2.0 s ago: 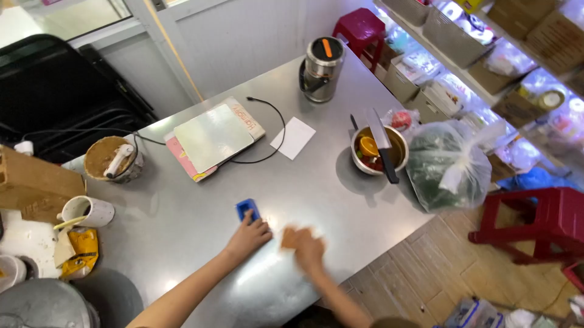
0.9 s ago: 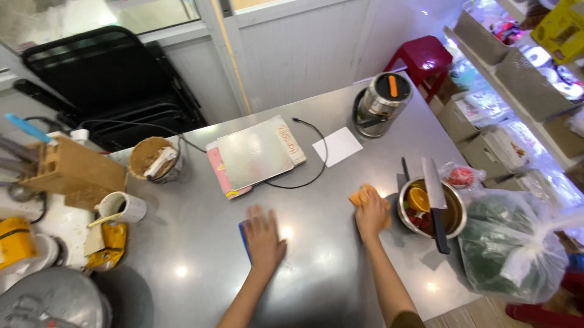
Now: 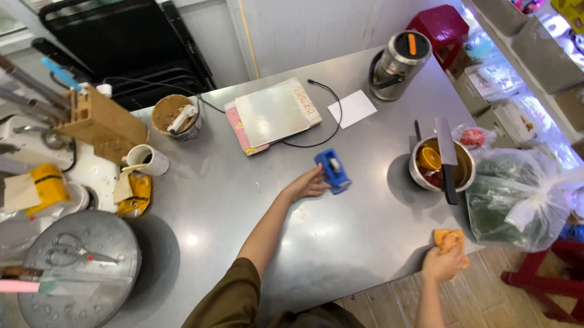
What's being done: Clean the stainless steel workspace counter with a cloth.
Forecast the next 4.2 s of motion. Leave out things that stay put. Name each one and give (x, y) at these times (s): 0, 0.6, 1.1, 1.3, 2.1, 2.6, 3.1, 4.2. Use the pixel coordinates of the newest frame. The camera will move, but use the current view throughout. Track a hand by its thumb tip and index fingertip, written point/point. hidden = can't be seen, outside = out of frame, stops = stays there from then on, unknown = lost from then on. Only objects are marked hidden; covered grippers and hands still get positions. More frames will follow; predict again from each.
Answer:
orange cloth: (449, 242) (254, 264) (304, 176) (266, 191) (348, 209) (136, 302) (214, 303) (292, 282)
left hand: (320, 167)/(322, 169) (229, 245)/(238, 241) (203, 304)/(206, 299) (205, 289)/(208, 283) outside/(263, 322) outside outside outside/(212, 324)
right hand: (440, 248)/(458, 241) (243, 278)/(234, 273) (304, 181)/(303, 165) (270, 196)/(267, 190) (332, 207)/(334, 205) (141, 306)/(135, 308) (220, 310)/(209, 306) (310, 294)/(305, 290)

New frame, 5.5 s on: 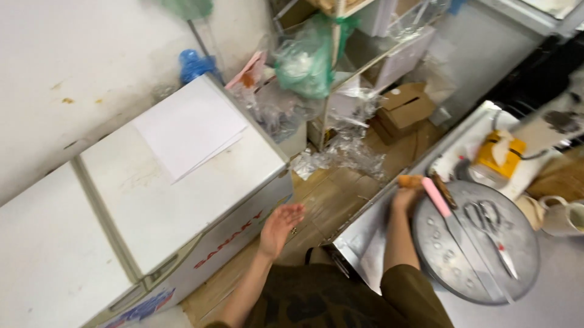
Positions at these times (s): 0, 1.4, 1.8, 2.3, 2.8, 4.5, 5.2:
left hand: (280, 212)/(297, 208) outside outside outside outside outside outside
right hand: (421, 183)/(417, 179) outside outside outside unknown

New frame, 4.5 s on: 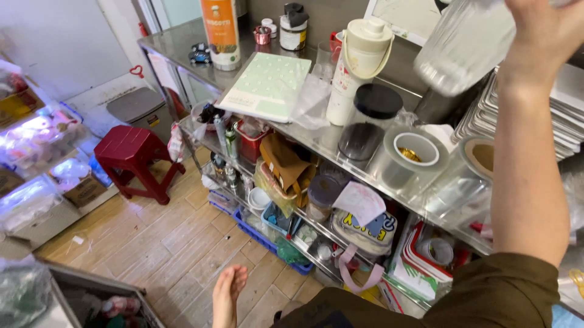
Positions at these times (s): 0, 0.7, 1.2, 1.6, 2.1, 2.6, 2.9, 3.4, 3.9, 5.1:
clear ribbed pitcher with white lid: hidden outside outside outside outside outside outside (238, 246) (338, 98) (306, 65)
left hand: (230, 271)/(239, 267) outside outside outside outside outside outside (260, 299)/(217, 279) (280, 282)/(257, 261) (272, 285)/(259, 272)

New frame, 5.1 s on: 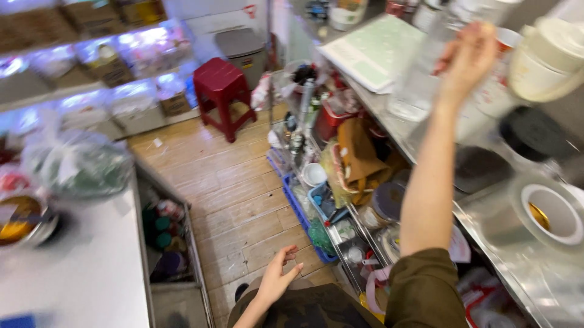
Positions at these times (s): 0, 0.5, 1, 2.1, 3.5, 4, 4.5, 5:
left hand: (299, 264)/(292, 245) (257, 284)/(244, 268) outside outside outside outside outside outside
right hand: (473, 30)/(464, 34) (282, 185)/(288, 173) outside outside outside outside outside outside

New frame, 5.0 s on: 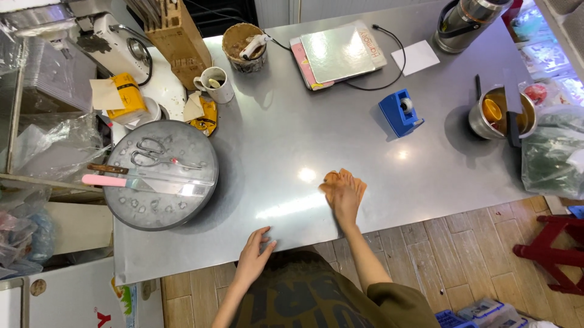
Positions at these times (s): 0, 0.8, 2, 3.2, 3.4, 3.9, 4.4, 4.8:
orange cloth: (343, 187) (276, 221) (416, 168) (314, 120) (244, 128) (339, 169) (120, 238) (169, 259)
left hand: (274, 242)/(268, 228) (280, 247)/(276, 231) (278, 238)/(277, 224) (252, 259)/(251, 245) (240, 272)/(234, 258) (224, 267)/(221, 253) (139, 316)/(135, 300) (148, 319)/(146, 298)
right hand: (338, 189)/(343, 177) (263, 239)/(259, 219) (393, 169)/(408, 160) (307, 131)/(314, 121) (235, 135)/(237, 121) (311, 202)/(307, 202) (123, 253)/(116, 238) (200, 270)/(184, 269)

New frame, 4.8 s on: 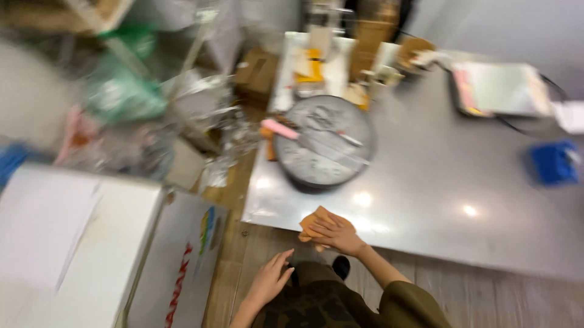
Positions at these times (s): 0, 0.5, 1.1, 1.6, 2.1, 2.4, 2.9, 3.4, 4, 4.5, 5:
orange cloth: (319, 225) (513, 272) outside outside outside (529, 152) (583, 193) (518, 234) (429, 198) hidden hidden
blue tape dispenser: (554, 163) (554, 163) (554, 163) outside outside stops
crumpled yellow packet: (358, 97) (358, 97) (358, 97) (358, 97) (358, 97) (358, 97) (358, 97) (358, 97) (358, 97) (358, 97) (356, 111)
left hand: (290, 269)/(290, 251) (393, 257)/(398, 243) (559, 196)/(552, 147) outside (475, 224)/(480, 212) (417, 242)/(416, 228) (462, 242)/(465, 226) (430, 249)/(433, 235) (341, 250)/(339, 236) (342, 246)/(336, 235) (379, 199)/(375, 185)
right hand: (322, 247)/(310, 239) (512, 288)/(503, 272) outside outside (563, 197)/outside (517, 164)/(512, 151) (569, 199)/(561, 197) (498, 227)/(497, 225) (424, 209)/(417, 206) (380, 119)/(381, 106) (374, 121)/(369, 109)

